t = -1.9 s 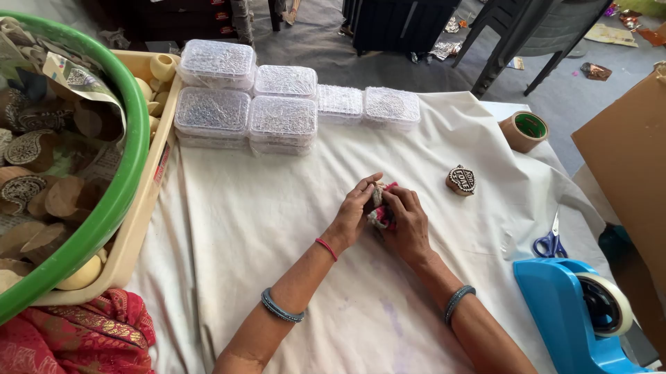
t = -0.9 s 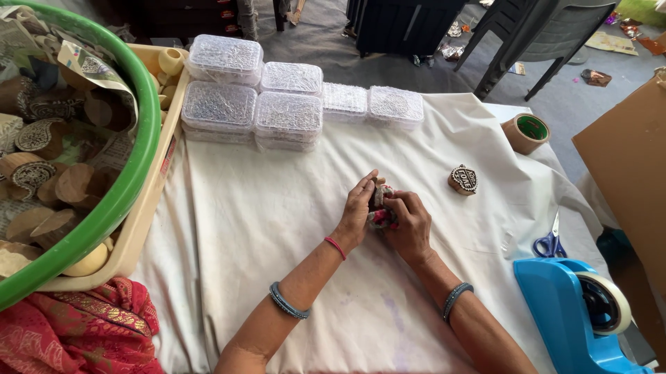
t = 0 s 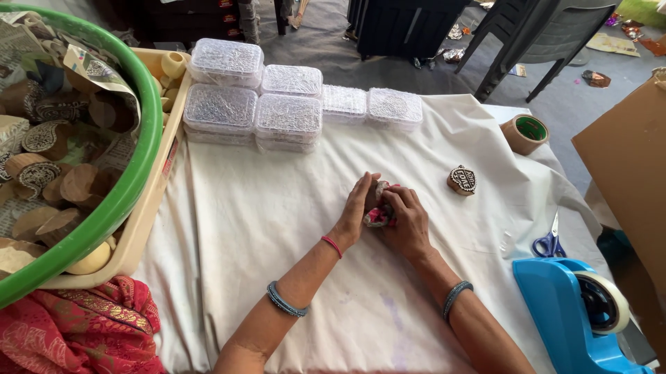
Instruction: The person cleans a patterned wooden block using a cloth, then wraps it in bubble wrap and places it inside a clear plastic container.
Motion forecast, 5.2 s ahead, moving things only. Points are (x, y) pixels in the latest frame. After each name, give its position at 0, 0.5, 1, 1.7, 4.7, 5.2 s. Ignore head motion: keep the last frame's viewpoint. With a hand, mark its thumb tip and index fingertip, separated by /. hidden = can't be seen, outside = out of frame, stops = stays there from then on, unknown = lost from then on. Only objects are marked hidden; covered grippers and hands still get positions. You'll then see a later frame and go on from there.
carved wooden printing block: (371, 196) (367, 201) (360, 201) (352, 202) (366, 202) (365, 203)
left hand: (366, 174)/(380, 175) (360, 177)/(375, 180) (354, 174)/(357, 176) (332, 168)/(352, 172) unknown
right hand: (377, 217)/(384, 190) (380, 209)/(387, 189) (374, 223)/(374, 204) (381, 217)/(383, 201) stops

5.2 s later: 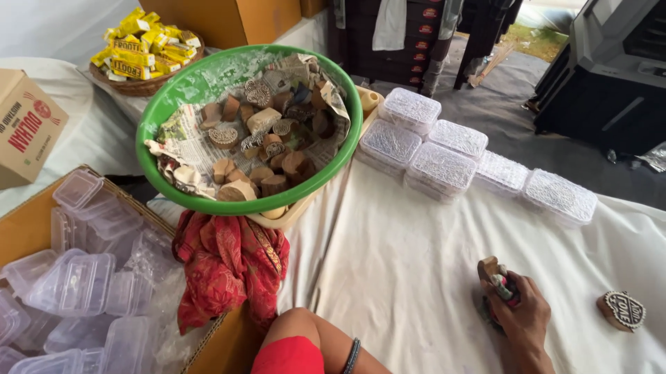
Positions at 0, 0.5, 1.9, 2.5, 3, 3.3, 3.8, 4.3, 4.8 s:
carved wooden printing block: (487, 269) (491, 267) (502, 282) (500, 285) (505, 281) (509, 279) (514, 274) (513, 273) (510, 268)
stained pink and grey rag: (501, 291) (502, 291) (519, 292) (527, 306) (507, 298) (522, 307) (519, 305) stops
right hand: (485, 286)/(506, 272) (487, 284)/(506, 273) (515, 294)/(526, 275) (539, 300)/(543, 294) (500, 298)/(526, 270) (524, 303)/(534, 287) (515, 299)/(533, 287) (523, 292)/(530, 276) (519, 298)/(536, 280)

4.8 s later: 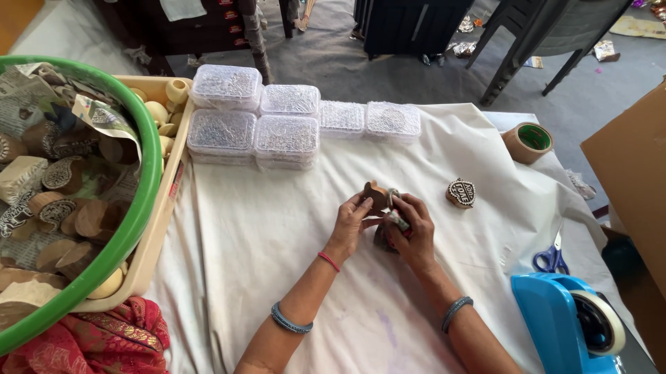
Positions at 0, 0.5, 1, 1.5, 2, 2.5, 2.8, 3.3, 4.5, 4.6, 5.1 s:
carved wooden printing block: (376, 195) (371, 191) (370, 198) (374, 203) (377, 204) (369, 208) (371, 211) (372, 210) (377, 202) (379, 201) (389, 209)
stained pink and grey rag: (391, 223) (383, 226) (383, 225) (383, 218) (392, 220) (395, 228) (382, 224) (383, 224) (391, 229) (397, 228) (399, 235)
left hand: (370, 198)/(375, 186) (371, 197)/(365, 187) (370, 195)/(370, 195) (377, 201)/(378, 199) (367, 194)/(380, 191) (356, 193)/(378, 201) (356, 192)/(381, 198) (361, 192)/(386, 201) (375, 202)/(376, 195) (375, 203)/(377, 198) (397, 227)/(384, 209)
right hand: (390, 219)/(395, 197) (387, 230)/(386, 208) (385, 230)/(380, 212) (383, 228)/(380, 201) (391, 217)/(390, 198) (399, 212)/(397, 194) (382, 230)/(376, 207) (386, 230)/(379, 207) (383, 222)/(390, 202) (391, 214)/(399, 200) (405, 209)/(403, 198)

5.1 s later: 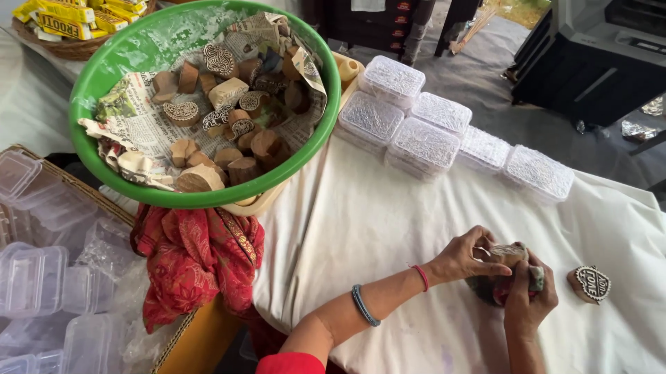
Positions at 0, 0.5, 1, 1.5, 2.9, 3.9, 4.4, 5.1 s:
carved wooden printing block: (502, 253) (492, 253) (494, 243) (490, 237) (474, 236) (463, 246) (464, 245) (471, 253)
stained pink and grey rag: (504, 284) (500, 274) (498, 271) (485, 269) (487, 276) (494, 274) (474, 269) (487, 265)
left hand: (506, 274)/(494, 251) (503, 262)/(495, 243) (489, 236)/(501, 244) (479, 233)/(492, 236) (474, 224)/(480, 220) (456, 210)/(471, 238) (453, 211)/(469, 236) (469, 222)/(475, 250)
right hand: (524, 262)/(526, 249) (490, 270)/(502, 248) (491, 263)/(505, 255) (486, 270)/(494, 248) (484, 264)/(492, 255) (490, 268)/(507, 253) (469, 276)/(469, 253) (486, 271)/(492, 254)

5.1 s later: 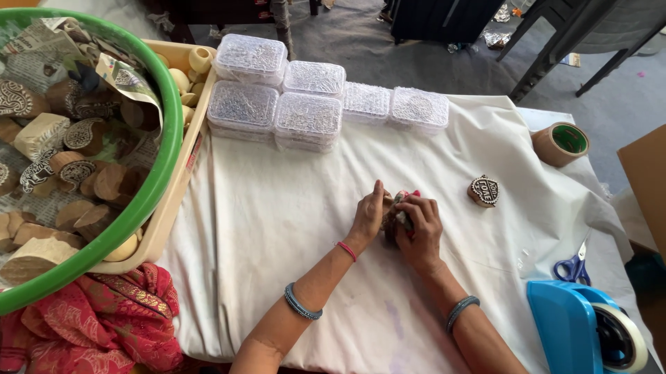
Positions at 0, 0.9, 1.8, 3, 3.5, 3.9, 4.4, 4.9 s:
carved wooden printing block: (387, 208) (387, 210) (382, 208) (410, 194) (406, 189) (395, 191) (392, 193) (397, 190)
stained pink and grey rag: (399, 216) (397, 220) (395, 220) (410, 227) (409, 225) (411, 230) (406, 200) (406, 221)
left hand: (375, 180)/(390, 203) (375, 180)/(390, 202) (366, 176)/(386, 185) (397, 197)/(396, 193) (405, 200)/(391, 193) (399, 197)/(384, 171) (398, 205)/(391, 165) (389, 187)/(387, 171)
right hand: (400, 222)/(399, 205) (398, 224)/(395, 211) (385, 227)/(399, 189) (410, 210)/(427, 186) (408, 210)/(415, 190) (413, 221)/(410, 207) (401, 221)/(394, 198) (401, 212)/(412, 192)

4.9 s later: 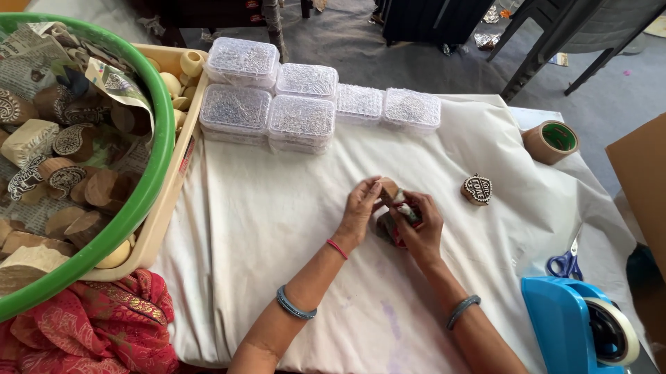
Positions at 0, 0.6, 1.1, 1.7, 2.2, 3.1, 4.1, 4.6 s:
carved wooden printing block: (388, 190) (385, 206) (387, 193) (386, 205) (387, 207) (400, 201) (398, 196) (405, 195)
stained pink and grey rag: (398, 220) (391, 217) (411, 221) (395, 208) (396, 202) (421, 217) (408, 218) (416, 224)
left hand: (380, 187)/(378, 171) (378, 185)/(395, 188) (392, 193)/(391, 187) (384, 213)/(376, 169) (386, 217)/(385, 172) (400, 219)/(391, 170) (397, 213)/(386, 170) (394, 205)/(397, 182)
right hand: (393, 212)/(403, 191) (398, 217)/(397, 200) (415, 203)/(418, 191) (393, 222)/(388, 209) (392, 221)/(385, 210) (430, 194)/(429, 187) (395, 214)/(407, 183) (409, 208)/(412, 189)

